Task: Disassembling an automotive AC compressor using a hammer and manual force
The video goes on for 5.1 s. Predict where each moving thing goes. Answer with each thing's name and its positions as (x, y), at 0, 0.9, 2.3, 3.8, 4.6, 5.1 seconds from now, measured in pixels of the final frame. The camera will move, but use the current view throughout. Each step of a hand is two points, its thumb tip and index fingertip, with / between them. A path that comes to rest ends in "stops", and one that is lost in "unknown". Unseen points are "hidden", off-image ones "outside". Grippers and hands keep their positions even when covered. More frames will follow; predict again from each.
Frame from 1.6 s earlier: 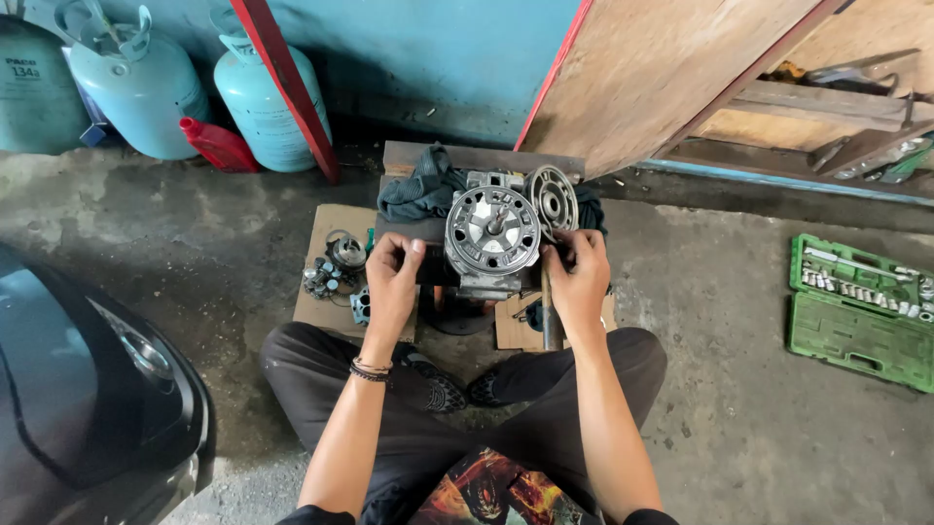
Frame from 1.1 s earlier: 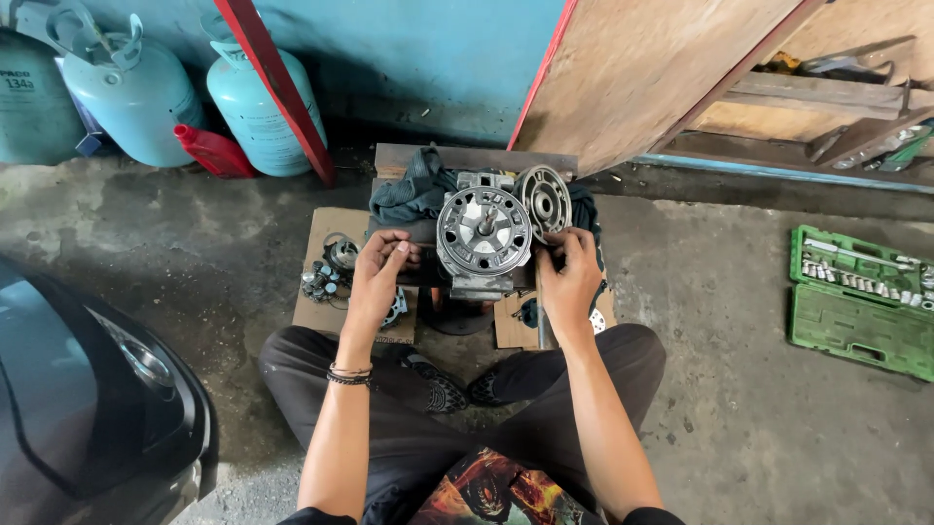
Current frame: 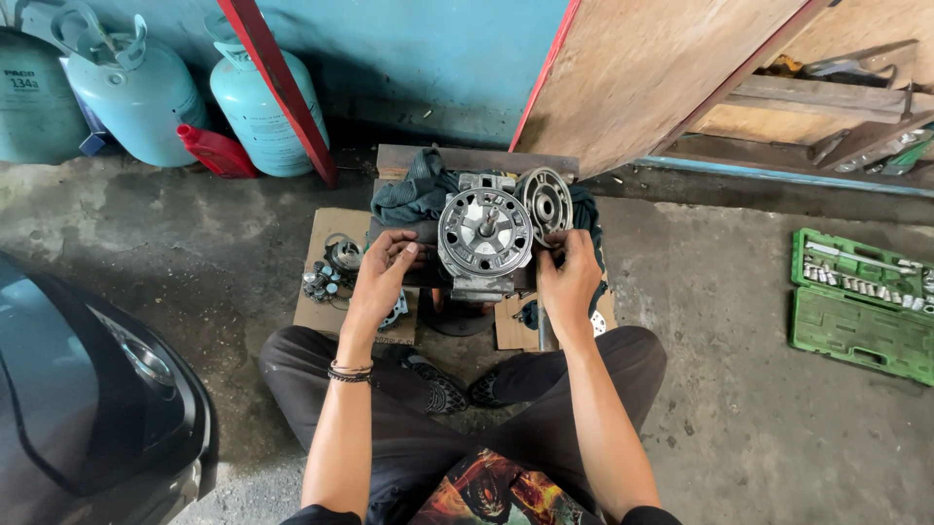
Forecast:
round silver compressor front cover: (546, 204) (558, 208) (603, 213) (515, 251) (499, 204) (493, 208)
left hand: (413, 245)/(417, 235) (413, 242)/(417, 232) (417, 246)/(419, 236) (469, 268)/(474, 233) (451, 199)/(448, 177) (446, 200)/(446, 180)
right hand: (544, 254)/(548, 246) (557, 248)/(570, 249) (622, 247)/(617, 255) (550, 296)/(556, 263) (534, 211)/(532, 206) (523, 217)/(535, 196)

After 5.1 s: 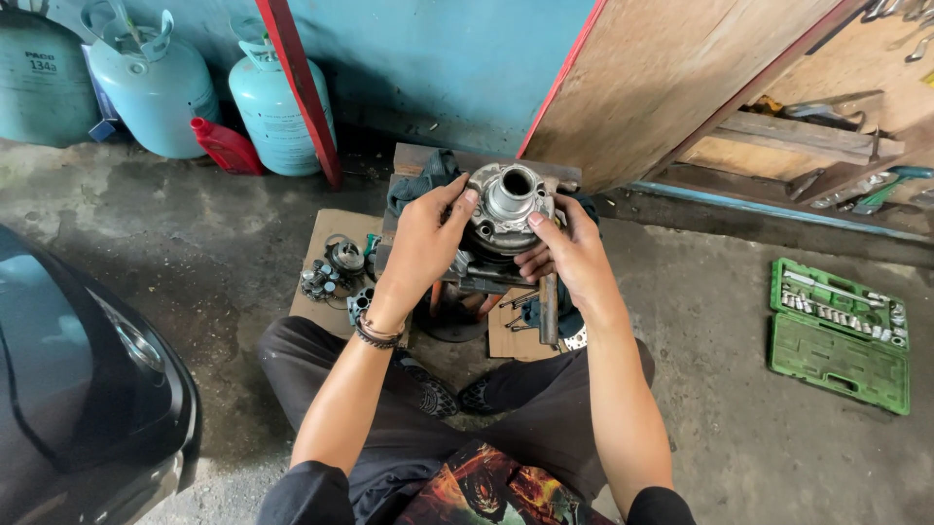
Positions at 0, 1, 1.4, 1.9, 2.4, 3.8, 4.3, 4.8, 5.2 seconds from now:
round silver compressor front cover: (508, 206) (510, 208) (508, 214) (508, 217) (508, 220) (501, 221) stops
left hand: (468, 192)/(466, 176) (473, 197)/(472, 177) (471, 197)/(474, 181) (469, 203)/(472, 189) (468, 202)/(477, 187) (506, 269)/(484, 177) (504, 274)/(482, 182) (501, 279)/(482, 177) (497, 282)/(487, 180)
right hand: (535, 216)/(544, 200) (537, 219)/(544, 205) (534, 221)/(540, 213) (531, 226)/(544, 203) (528, 228)/(546, 201) stops

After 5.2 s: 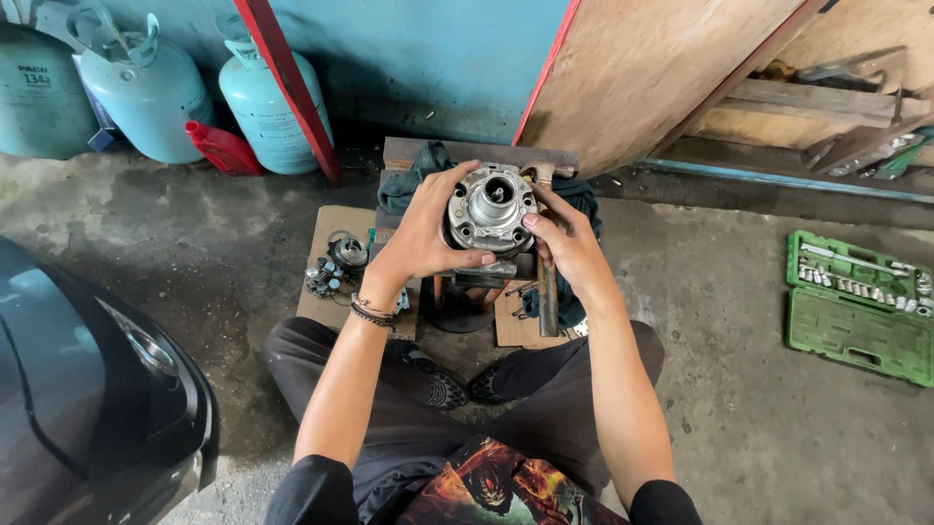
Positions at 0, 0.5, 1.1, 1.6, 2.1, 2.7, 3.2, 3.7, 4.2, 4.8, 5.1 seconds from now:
round silver compressor front cover: (492, 209) (495, 206) (497, 175) (528, 171) (512, 171) (521, 171) (505, 176) (498, 193) (498, 196) stops
left hand: (494, 268)/(479, 164) (500, 262)/(479, 165) (503, 239)/(477, 120) (507, 217)/(470, 99) (466, 171)/(478, 139) (474, 156)/(475, 131) (469, 164)/(464, 137) (464, 191)/(456, 167) (474, 204)/(455, 168) (476, 213)/(458, 179) (476, 213)/(459, 175)
right hand: (527, 218)/(527, 191) (524, 206)/(527, 182) (539, 170)/(536, 148) (579, 172)/(560, 190) (568, 208)/(538, 178) (556, 179)/(550, 172) (539, 182)/(536, 177) (527, 192)/(524, 187) (526, 184)/(518, 170) (526, 184)/(518, 174) (529, 182)/(515, 167)

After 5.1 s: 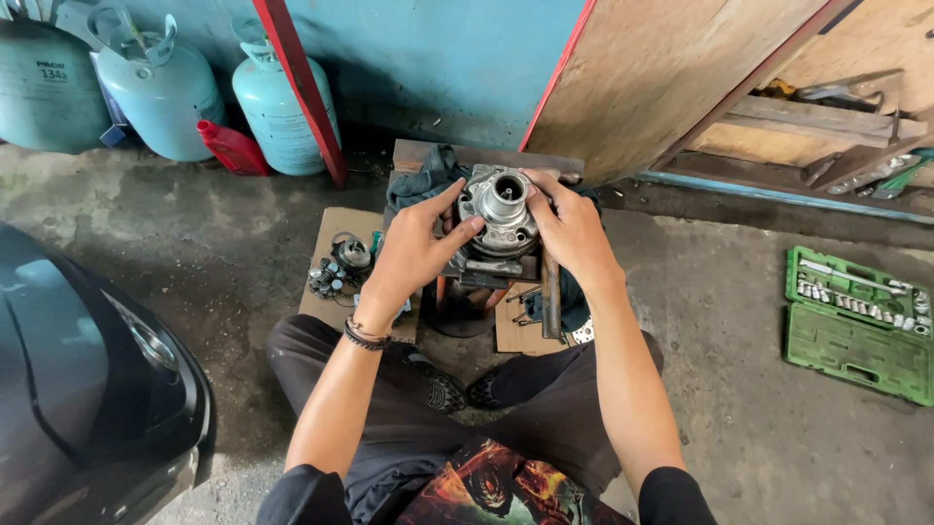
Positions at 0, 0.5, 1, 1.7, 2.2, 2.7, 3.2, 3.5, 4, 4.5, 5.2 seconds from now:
left hand: (479, 219)/(463, 181) (490, 256)/(465, 181) (509, 271)/(486, 169) (510, 263)/(487, 169) (519, 260)/(485, 171) (518, 260)/(489, 169) (516, 259)/(486, 170) (517, 255)/(490, 167) (517, 261)/(489, 169) (515, 270)/(485, 172) (489, 253)/(480, 175)
right hand: (532, 189)/(518, 174) (536, 186)/(518, 174) (535, 209)/(530, 186) (536, 202)/(534, 184) (535, 199)/(532, 178) (530, 202)/(531, 180) (536, 195)/(533, 175) (535, 196)/(532, 176) (534, 200)/(531, 178) (531, 210)/(533, 190) (536, 216)/(537, 194)

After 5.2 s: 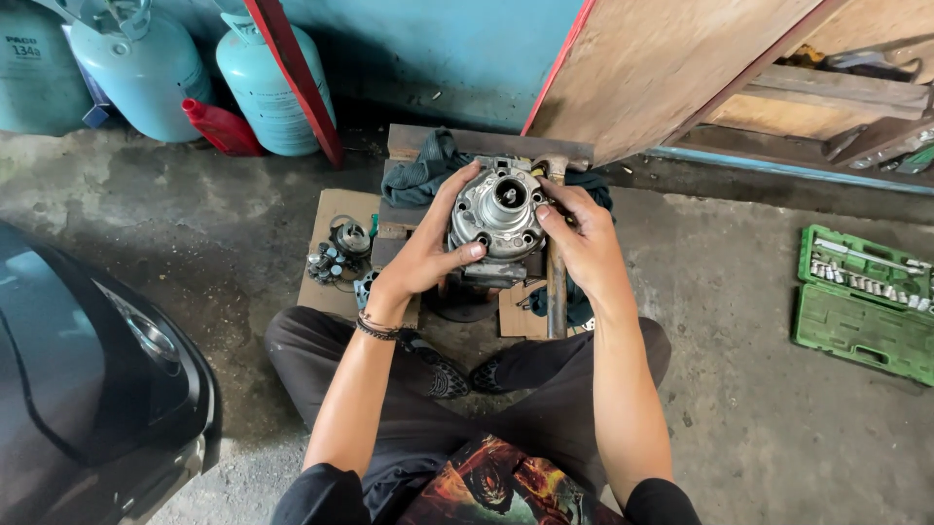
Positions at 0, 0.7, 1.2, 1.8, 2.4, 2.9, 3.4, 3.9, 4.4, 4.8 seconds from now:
claw hammer with wooden handle: (556, 261) (550, 243) (547, 242) (587, 275) (571, 286) (565, 289) (569, 285) (563, 289) (574, 296) (480, 315)
left hand: (490, 252)/(480, 168) (447, 224)/(457, 183) (423, 209)/(419, 189) (514, 227)/(504, 173) (513, 230)/(504, 180) (513, 227)/(502, 177) (514, 229)/(503, 176) (518, 266)/(503, 171) (506, 266)/(467, 141) (453, 224)/(468, 173)
right hand: (539, 210)/(541, 185) (540, 263)/(558, 258) (529, 262)/(561, 246) (578, 295)/(581, 255) (562, 312)/(562, 273) (556, 319)/(554, 280) (556, 316)/(559, 276) (554, 321)/(555, 282) (564, 335)/(568, 294) (491, 362)/(486, 319)

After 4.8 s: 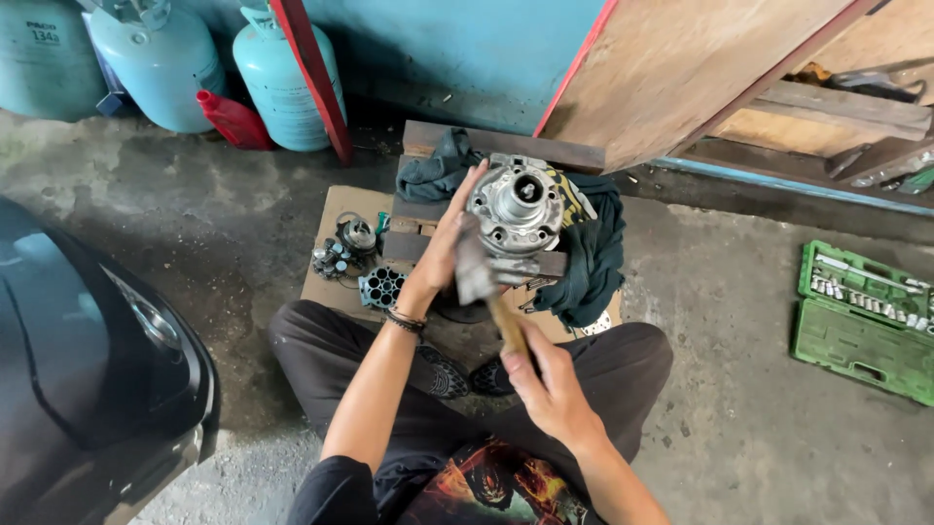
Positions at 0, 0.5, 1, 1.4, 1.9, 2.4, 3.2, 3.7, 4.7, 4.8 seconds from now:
claw hammer with wooden handle: (499, 309) (476, 301) (469, 301) (539, 339) (553, 315) (602, 313) (592, 316) (613, 311) (618, 291) (615, 291)
left hand: (471, 219)/(487, 169) (485, 228)/(488, 174) (469, 231)/(484, 178) (515, 267)/(510, 156) (530, 275)/(539, 175) (495, 209)/(518, 165) (496, 203)/(518, 171) (515, 238)/(522, 167) (534, 267)/(531, 174) (534, 266)/(532, 176)
right hand: (505, 357)/(501, 314) (481, 350)/(488, 312) (471, 351)/(481, 312) (525, 381)/(544, 346) (552, 356)/(562, 325) (615, 334)/(578, 323) (599, 335)/(567, 330) (620, 333)/(589, 320) (620, 313)/(599, 302) (616, 312)/(598, 303)

